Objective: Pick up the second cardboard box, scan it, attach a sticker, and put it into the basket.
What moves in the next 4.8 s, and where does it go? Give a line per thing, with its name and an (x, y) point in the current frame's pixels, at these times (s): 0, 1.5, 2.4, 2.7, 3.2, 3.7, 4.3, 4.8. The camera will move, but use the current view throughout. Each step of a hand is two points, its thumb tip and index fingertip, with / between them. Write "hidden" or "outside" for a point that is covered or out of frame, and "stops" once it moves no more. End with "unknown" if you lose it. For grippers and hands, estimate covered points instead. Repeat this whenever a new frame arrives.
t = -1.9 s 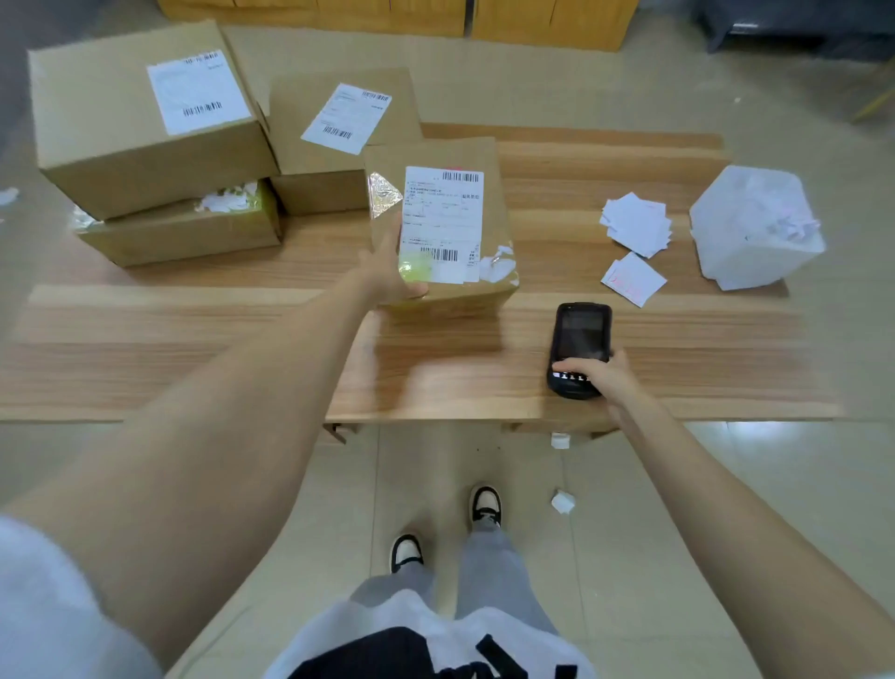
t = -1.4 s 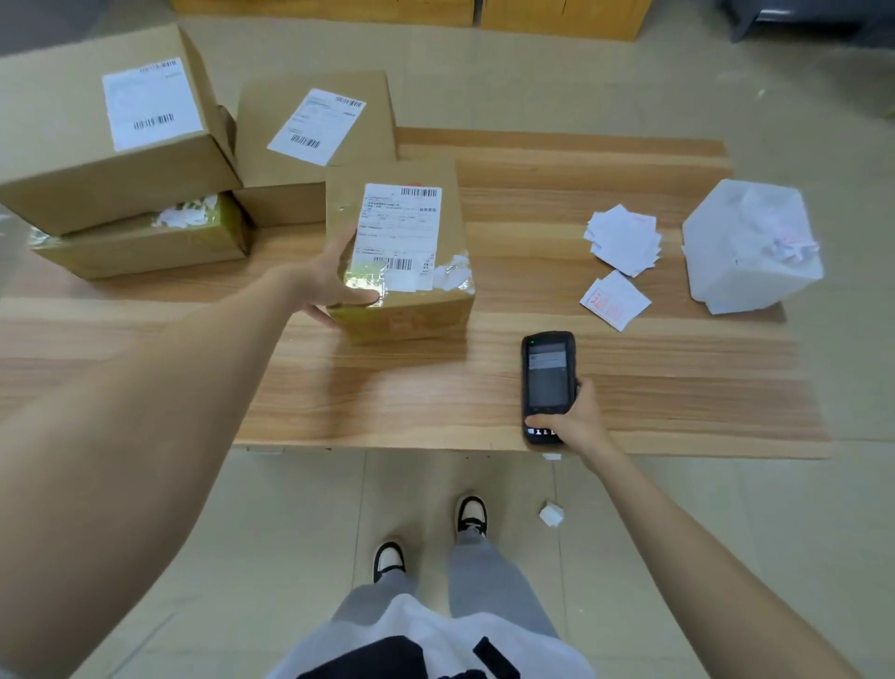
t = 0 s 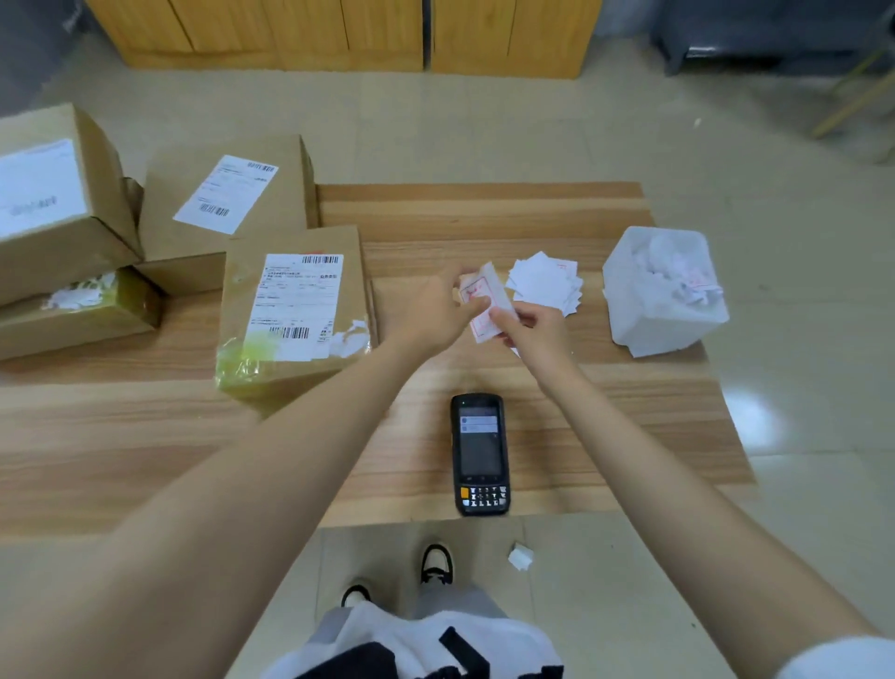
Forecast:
white sticker with red stamp: (485, 301) (439, 324) (509, 271) (519, 288) (519, 274) (417, 278) (315, 348) (357, 331)
translucent sticker backing paper: hidden hidden (679, 275) (666, 295) (672, 263) hidden hidden hidden
left hand: (488, 299)/(478, 268) (422, 304)/(431, 304) (478, 262)/(502, 260) (508, 269)/(522, 274) (503, 240)/(513, 270) (372, 267)/(403, 288) (267, 369)/(260, 354) (303, 356)/(292, 345)
right hand: (494, 311)/(486, 319) (423, 311)/(413, 327) (682, 287)/(672, 285) (698, 294)/(686, 285) (661, 286)/(677, 266) (434, 286)/(440, 281) (309, 365)/(309, 367) (348, 343)/(343, 351)

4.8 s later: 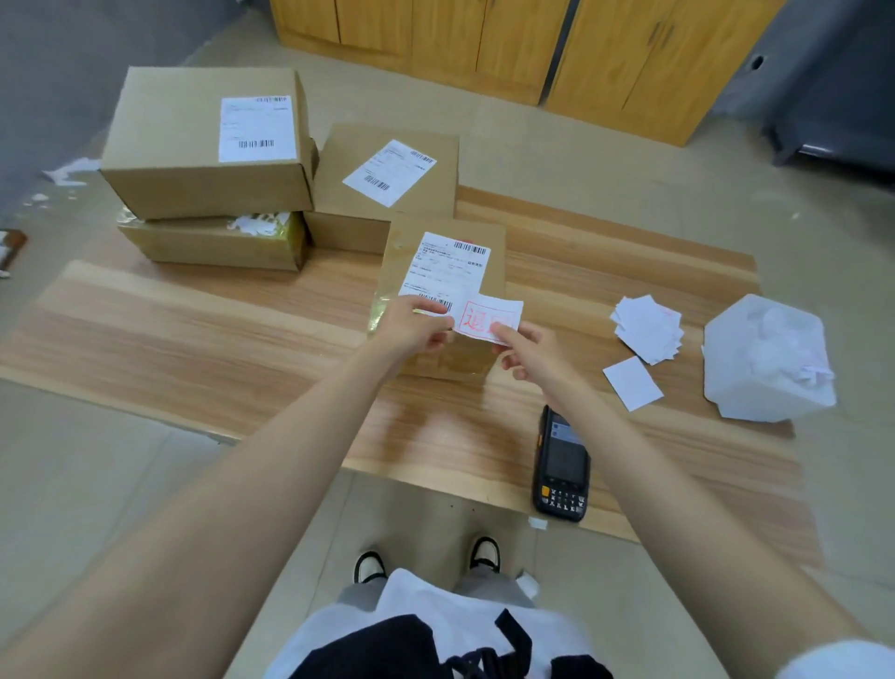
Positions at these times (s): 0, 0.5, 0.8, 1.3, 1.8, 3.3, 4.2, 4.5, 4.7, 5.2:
small cardboard box with yellow tape: (441, 291) (441, 291) (441, 291) (441, 291) (441, 291) (3, 435) outside outside outside outside
white sticker with red stamp: (489, 318) (481, 320) (483, 319) (480, 320) (485, 323) (99, 412) outside outside outside outside
left hand: (453, 325)/(442, 313) (450, 324)/(434, 311) (453, 323)/(436, 308) (450, 323)/(438, 313) (478, 331)/(476, 299) (69, 489)/outside outside outside outside outside
right hand: (493, 325)/(488, 329) (492, 324)/(487, 343) (494, 324)/(489, 346) (488, 321)/(502, 337) (488, 334)/(500, 299) (99, 455)/(124, 341) outside outside outside outside

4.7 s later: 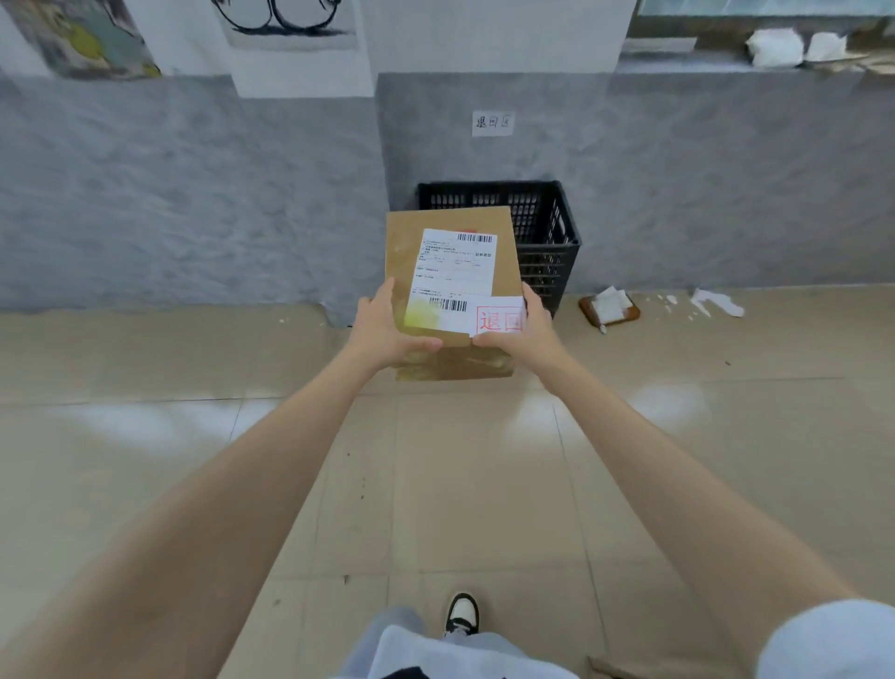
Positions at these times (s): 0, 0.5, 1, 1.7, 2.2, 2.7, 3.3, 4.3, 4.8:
small cardboard box with yellow tape: (453, 290) (455, 200) (455, 159) (461, 174) (458, 205) (452, 228) (451, 240) stops
white sticker with red stamp: (498, 316) (486, 220) (478, 178) (481, 193) (474, 226) (469, 247) (466, 258) (453, 195) hidden
left hand: (446, 342)/(390, 274) (448, 234)/(411, 194) (448, 187)/(424, 159) (457, 200)/(434, 177) (453, 231)/(431, 208) (447, 250)/(428, 230) (442, 260)/(429, 247) (454, 201)/(448, 179) (459, 197)/(464, 162)
right hand: (469, 338)/(515, 285) (467, 236)/(505, 204) (461, 189)/(493, 172) (469, 204)/(490, 188) (466, 234)/(483, 221) (464, 256)/(478, 243) (461, 264)/(475, 253) (464, 196)/(485, 176) (477, 203)/(514, 176)

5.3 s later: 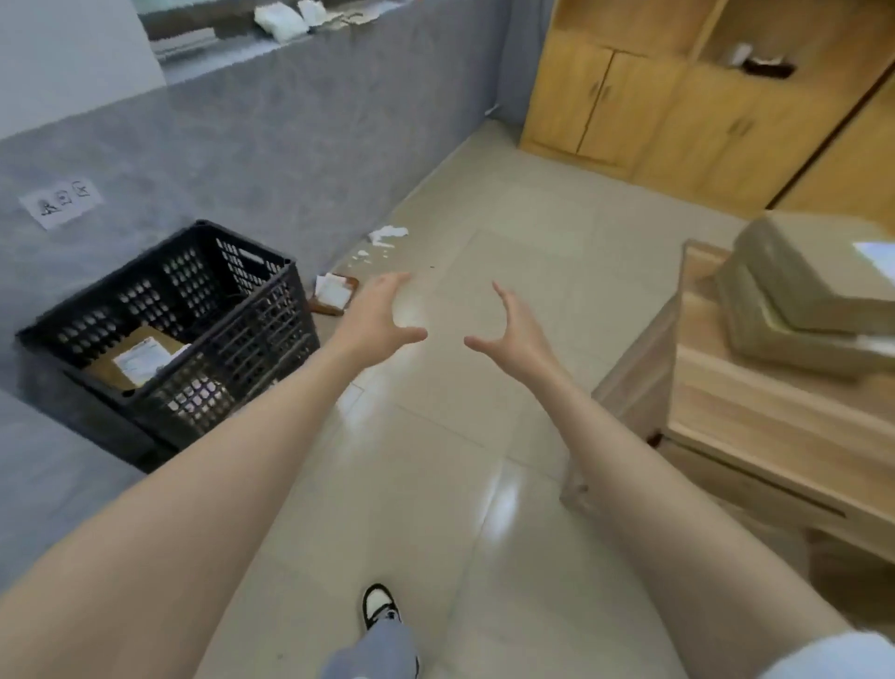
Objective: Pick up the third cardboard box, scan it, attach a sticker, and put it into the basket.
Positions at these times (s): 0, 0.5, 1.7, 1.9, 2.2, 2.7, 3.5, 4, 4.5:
large flat cardboard box with label: (828, 269) (828, 269) (845, 274) (853, 274) outside outside outside outside outside
left hand: (429, 331)/(409, 270) (798, 456)/(783, 369) (880, 298)/(807, 255) (885, 303)/(814, 254) outside outside outside outside outside
right hand: (465, 337)/(497, 282) (861, 505)/outside outside outside outside outside outside outside outside

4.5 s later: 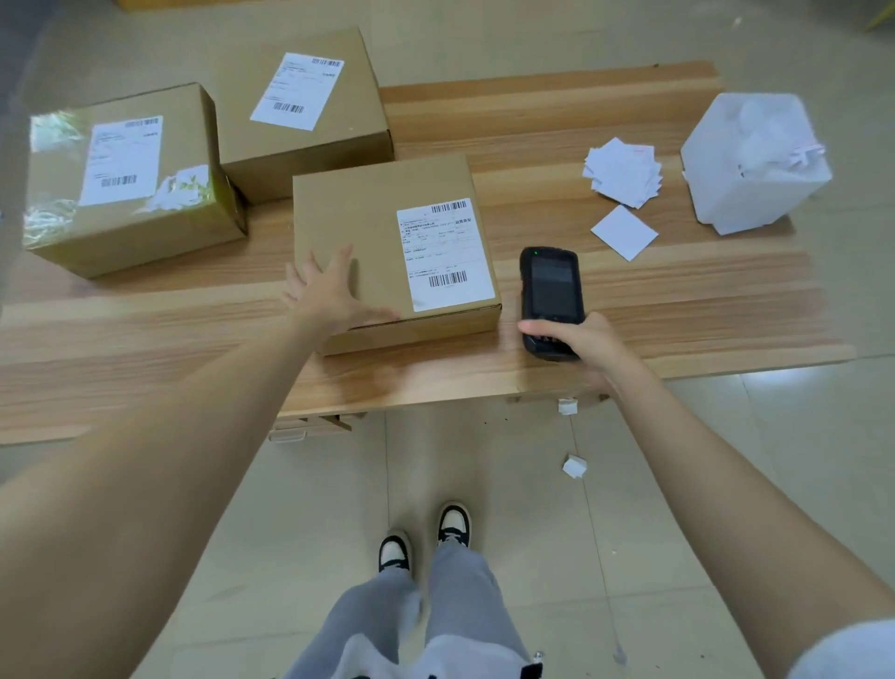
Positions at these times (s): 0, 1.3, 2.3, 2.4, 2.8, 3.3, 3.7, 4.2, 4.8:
black handheld barcode scanner: (551, 301) (504, 401) (537, 320) (540, 322) (556, 326) stops
large flat cardboard box with label: (394, 249) (377, 257) (390, 253) (391, 253) (386, 247) stops
white square sticker sheet: (624, 232) (624, 232) (624, 232) (624, 232) (624, 232) (615, 230) (623, 220) (616, 200) (610, 211)
left hand: (400, 313)/(343, 240) (391, 354)/(303, 271) (386, 318)/(307, 249) (386, 319)/(306, 248) (433, 265)/(366, 194) (595, 239)/(562, 203) (611, 249)/(579, 228) (628, 204)/(624, 212) (589, 209)/(596, 206)
right hand: (520, 329)/(534, 316) (481, 434)/(483, 406) (521, 363)/(551, 329) (529, 367)/(548, 335) (593, 277)/(611, 262) (615, 251)/(631, 232) (640, 232)/(636, 245) (627, 216)/(625, 226) (620, 208)/(628, 199)

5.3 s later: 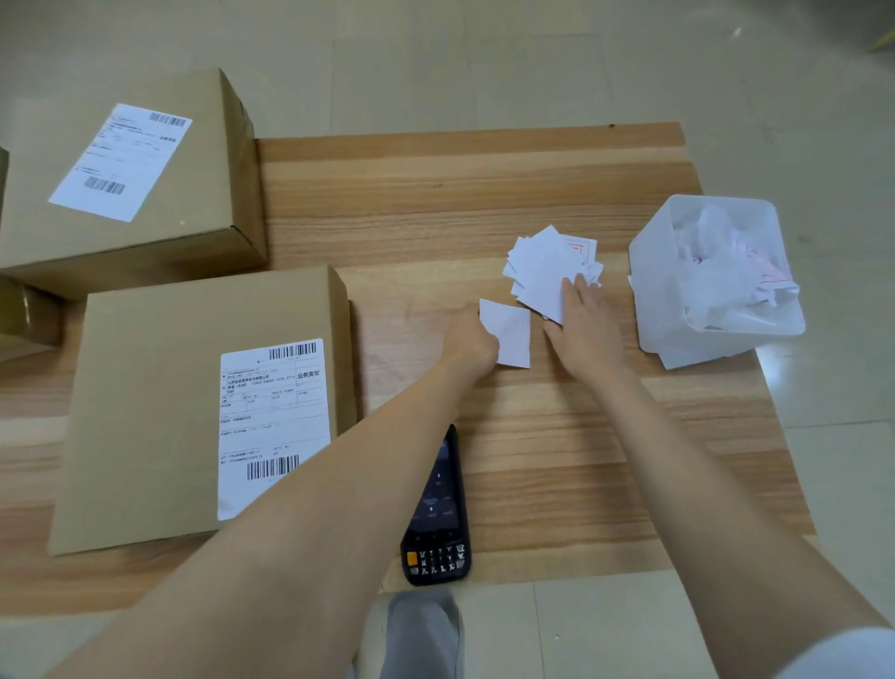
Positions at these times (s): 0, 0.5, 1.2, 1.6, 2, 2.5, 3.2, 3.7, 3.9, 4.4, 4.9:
white square sticker sheet: (548, 287) (547, 294) (516, 251) (382, 251) (284, 229) (261, 224) (485, 404) stops
white square sticker sheet: hidden (550, 297) (526, 257) (434, 257) (391, 244) (460, 198) (495, 212) (461, 192) (446, 205) (418, 191) (404, 213)
left hand: (481, 339)/(488, 320) (516, 320)/(498, 288) (525, 207)/(522, 223) (440, 207)/(450, 220) (396, 190)/(389, 221) (405, 222)/(368, 184) (460, 210)/(429, 177) (454, 215)/(464, 186) (441, 214)/(459, 187) (394, 166)/(423, 186) (405, 182)/(425, 194)
right hand: (552, 315)/(568, 279) (570, 299)/(567, 312) (517, 283)/(518, 295) (439, 238)/(439, 257) (384, 251)/(374, 260) (471, 235)/(460, 206) (523, 211)/(524, 235) (443, 203)/(445, 189) (433, 168)/(434, 193) (395, 187)/(403, 182) (417, 175)/(410, 177)

